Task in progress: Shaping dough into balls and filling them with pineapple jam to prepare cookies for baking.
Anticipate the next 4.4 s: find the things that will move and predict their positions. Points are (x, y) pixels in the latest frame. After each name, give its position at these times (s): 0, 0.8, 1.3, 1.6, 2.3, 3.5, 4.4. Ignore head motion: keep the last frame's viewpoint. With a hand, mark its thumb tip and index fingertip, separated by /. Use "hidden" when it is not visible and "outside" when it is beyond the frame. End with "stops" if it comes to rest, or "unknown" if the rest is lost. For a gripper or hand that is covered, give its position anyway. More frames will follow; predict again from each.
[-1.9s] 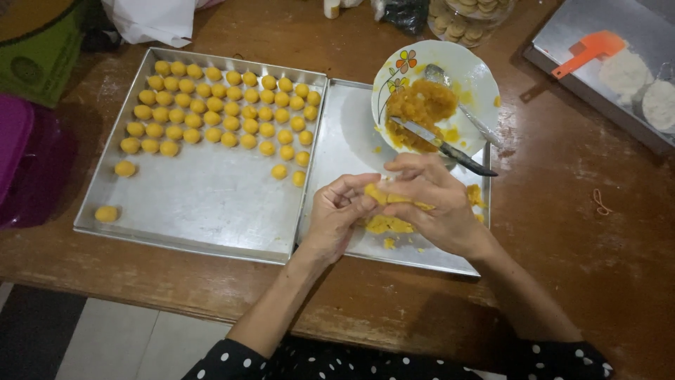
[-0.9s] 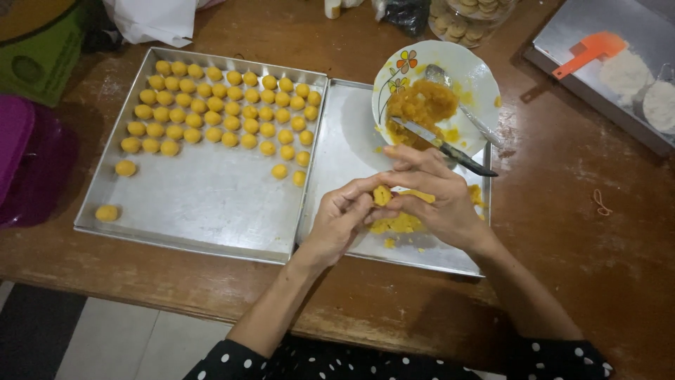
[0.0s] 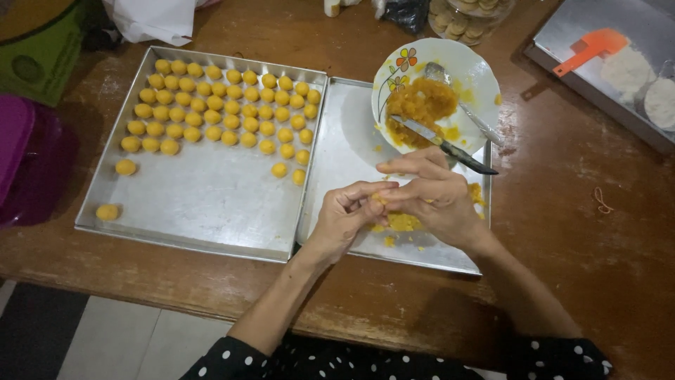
yellow dough ball: (379, 199) (337, 201) (347, 202) (354, 203) (368, 205) (383, 201) (351, 199)
left hand: (387, 199)/(395, 180) (299, 139)/(355, 115) (311, 150)/(375, 135) (302, 151)/(366, 131) (348, 176)/(381, 165) (377, 201)/(389, 194) (311, 161)/(371, 142)
right hand: (385, 207)/(381, 193) (351, 284)/(331, 206) (349, 244)/(340, 186) (352, 260)/(339, 197) (361, 220)/(356, 183) (368, 215)/(367, 178) (345, 273)/(328, 204)

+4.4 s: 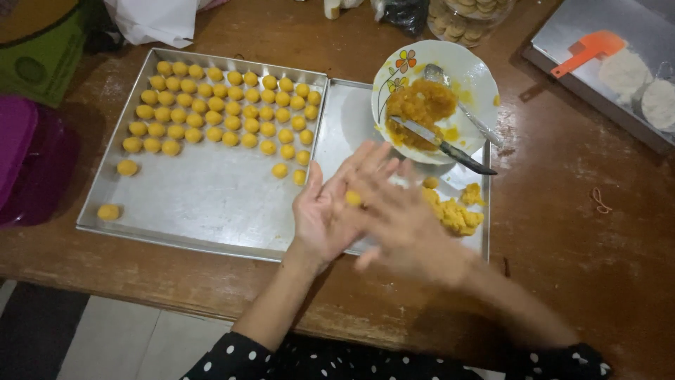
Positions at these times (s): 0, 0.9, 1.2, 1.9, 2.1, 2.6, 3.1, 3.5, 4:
yellow dough ball: (353, 197) (334, 223) (347, 216) (375, 201) (377, 203) (356, 214) (381, 196) (381, 201) hidden
left hand: (313, 160)/(373, 141) (303, 155)/(366, 137) (313, 157)/(371, 140) (367, 191)/(392, 173) (352, 186)/(387, 202) (330, 166)/(381, 152) (377, 197)/(391, 171) (375, 198)/(390, 184) (325, 164)/(377, 148)
right hand: (347, 271)/(331, 203) (360, 291)/(330, 237) (356, 301)/(330, 246) (373, 210)/(372, 180) (373, 208)/(374, 186) (348, 245)/(342, 193) (377, 210)/(377, 172) (375, 209)/(377, 192) (344, 312)/(312, 247)

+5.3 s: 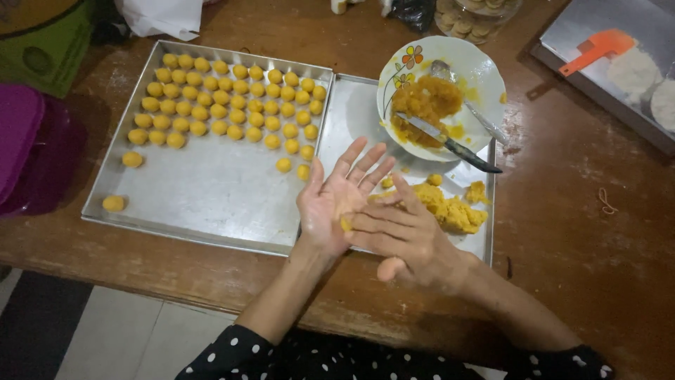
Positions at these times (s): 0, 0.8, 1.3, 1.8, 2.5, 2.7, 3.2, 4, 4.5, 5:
yellow dough ball: (347, 223) (377, 206) (365, 205) (354, 204) (288, 136) (264, 153) (263, 159) stops
left hand: (315, 157)/(365, 139) (347, 175)/(396, 169) (315, 162)/(371, 144) (324, 169)/(370, 160) (348, 210)/(373, 199) (357, 227)/(381, 211) (354, 224)/(378, 209) (350, 200)/(363, 183) (394, 179)/(399, 156) (399, 184)/(407, 172)
right hand: (381, 277)/(348, 237) (360, 222)/(366, 192) (353, 283)/(335, 233) (350, 220)/(347, 187) (293, 147)/(277, 121) (269, 162)/(256, 150) (273, 158)/(254, 156) (407, 220)/(404, 205) (411, 220)/(405, 198) (420, 210)/(410, 193)

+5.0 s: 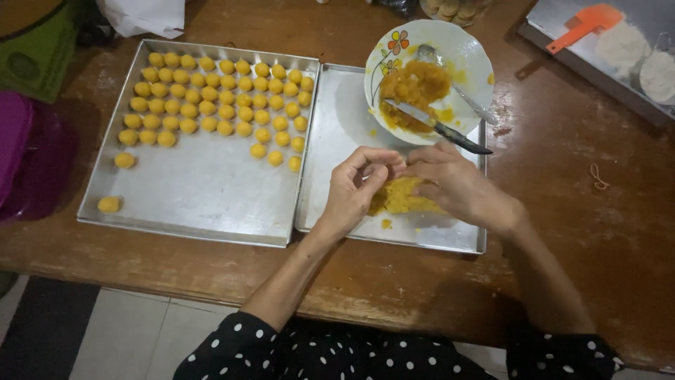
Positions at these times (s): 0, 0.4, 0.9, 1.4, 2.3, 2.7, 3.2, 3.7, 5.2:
yellow dough piece: hidden (410, 171) (399, 169) (391, 169) (379, 169) (386, 166) (395, 169) (388, 171) (369, 159)
left hand: (388, 166)/(396, 154) (389, 165)/(397, 153) (393, 168)/(397, 151) (398, 184)/(400, 160) (382, 168)/(386, 150) (381, 164)/(393, 139) (394, 178)/(396, 140) (381, 173)/(390, 155) (371, 153)/(381, 141)
right hand: (412, 192)/(401, 176) (416, 176)/(408, 164) (409, 175)/(402, 158) (392, 187)/(388, 171) (388, 176)/(386, 152) (387, 175)/(387, 159) (406, 163)/(399, 159) (392, 176)/(391, 160) (435, 137)/(433, 127)

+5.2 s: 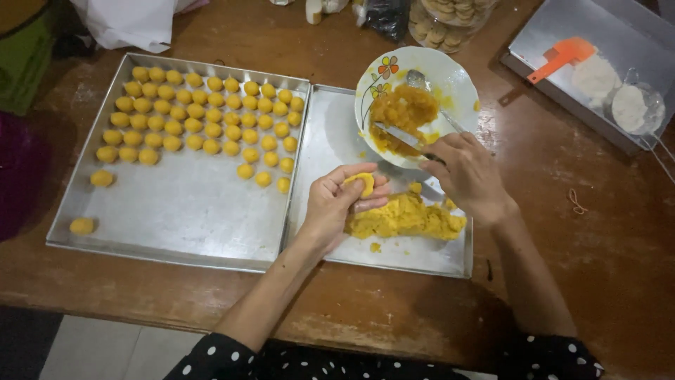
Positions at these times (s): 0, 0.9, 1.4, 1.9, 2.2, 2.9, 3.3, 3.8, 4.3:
yellow dough piece: (361, 185) (357, 175) (356, 168) (357, 168) (355, 165) (355, 164) (349, 165) (352, 167) (373, 187)
black-handled knife: (424, 148) (431, 159) (422, 146) (431, 166) (430, 168) (408, 176) (403, 178) (423, 145) (422, 149)
left hand: (363, 180)/(373, 167) (358, 176)/(361, 163) (353, 177)/(355, 157) (353, 177)/(358, 155) (351, 176)/(354, 154) (348, 174)/(353, 153) (342, 178)/(346, 155) (350, 179)/(351, 154) (371, 194)/(375, 167)
right hand: (425, 163)/(423, 153) (441, 170)/(430, 164) (438, 154)/(418, 149) (451, 171)/(437, 171) (444, 169)/(431, 176) (425, 181)/(413, 175) (428, 187)/(410, 183) (437, 159)/(426, 155) (392, 194)/(377, 177)

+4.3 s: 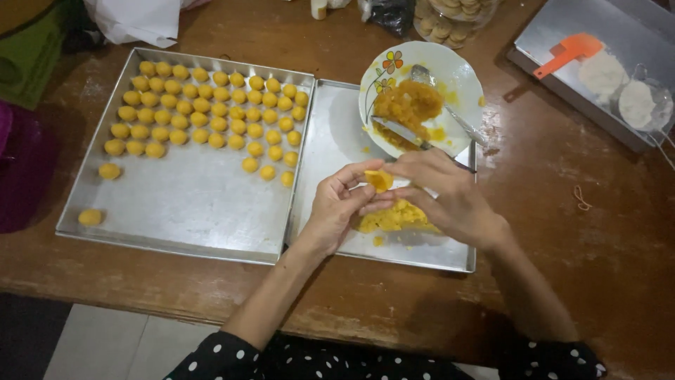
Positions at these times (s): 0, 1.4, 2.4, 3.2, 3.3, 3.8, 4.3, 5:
yellow dough piece: (378, 180) (389, 173) (380, 182) (386, 166) (385, 170) (387, 177) (390, 184) (389, 178)
left hand: (375, 188)/(379, 161) (383, 179)/(389, 154) (377, 186)/(385, 165) (384, 169)/(388, 151) (382, 173)/(385, 149) (384, 178)/(390, 162) (392, 185)/(397, 170) (394, 192)/(393, 157)
right hand: (396, 187)/(382, 170) (414, 192)/(413, 178) (407, 202)/(405, 206) (412, 180)/(405, 162) (410, 183)/(404, 169) (397, 186)/(395, 176) (398, 187)/(396, 176) (408, 182)/(401, 169)

